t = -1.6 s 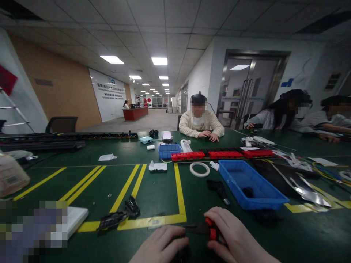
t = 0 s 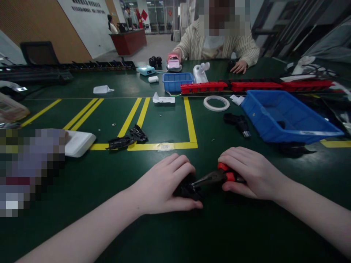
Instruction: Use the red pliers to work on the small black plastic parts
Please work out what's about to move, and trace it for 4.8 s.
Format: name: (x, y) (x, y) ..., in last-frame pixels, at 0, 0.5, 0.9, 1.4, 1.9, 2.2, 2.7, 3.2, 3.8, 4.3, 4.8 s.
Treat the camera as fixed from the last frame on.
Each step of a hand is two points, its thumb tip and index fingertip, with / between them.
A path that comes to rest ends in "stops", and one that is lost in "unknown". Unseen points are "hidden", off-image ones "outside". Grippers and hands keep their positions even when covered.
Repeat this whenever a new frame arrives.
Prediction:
red-handled needle-nose pliers: (223, 175) (224, 175) (222, 173) (220, 183) (220, 180) (223, 169) (224, 165) stops
small black plastic part: (188, 188) (189, 187) (187, 184) (185, 196) (185, 192) (184, 179) (188, 174) (187, 176) stops
left hand: (201, 207)/(194, 179) (202, 204)/(192, 179) (198, 198)/(194, 177) (201, 217)/(187, 192) (206, 219)/(189, 188) (200, 192)/(192, 171) (201, 188)/(195, 166) (200, 187)/(198, 164) stops
right hand: (220, 185)/(218, 167) (219, 187)/(220, 168) (222, 175)/(223, 172) (219, 183)/(220, 181) (219, 182)/(220, 178) (225, 170)/(226, 169) stops

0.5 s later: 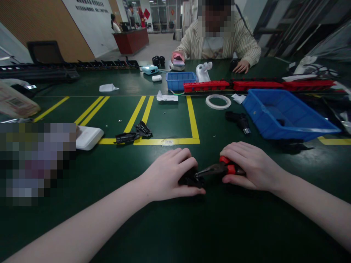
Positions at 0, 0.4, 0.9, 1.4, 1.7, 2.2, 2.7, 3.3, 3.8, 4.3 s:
red-handled needle-nose pliers: (224, 168) (222, 166) (221, 175) (221, 173) (224, 163) stops
small black plastic part: (191, 178) (190, 175) (188, 186) (188, 183) (187, 171) (191, 166) (190, 168) stops
left hand: (204, 193)/(195, 172) (200, 187)/(196, 169) (203, 204)/(190, 182) (208, 205)/(191, 179) (202, 182)/(195, 164) (203, 179)/(197, 159) (202, 178)/(200, 157) stops
right hand: (219, 179)/(221, 162) (222, 168)/(223, 165) (220, 176)/(221, 174) (220, 175)/(221, 171) (226, 164)/(226, 163) stops

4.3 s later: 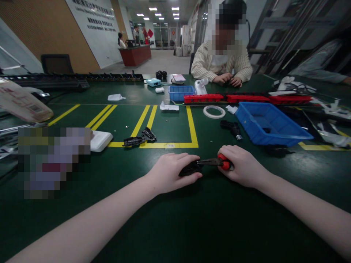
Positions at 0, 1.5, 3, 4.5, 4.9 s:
left hand: (201, 176)/(201, 160) (198, 176)/(201, 157) (201, 177)/(202, 161) (201, 180)/(201, 161) (203, 180)/(199, 166)

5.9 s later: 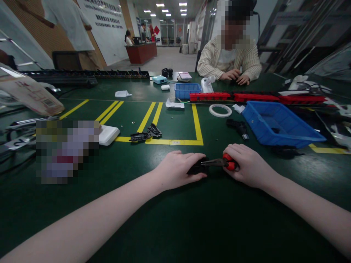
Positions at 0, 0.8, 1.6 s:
small black plastic part: (197, 167) (196, 166) (194, 159)
left hand: (205, 177)/(206, 157) (206, 176)/(205, 158) (207, 182)/(206, 143)

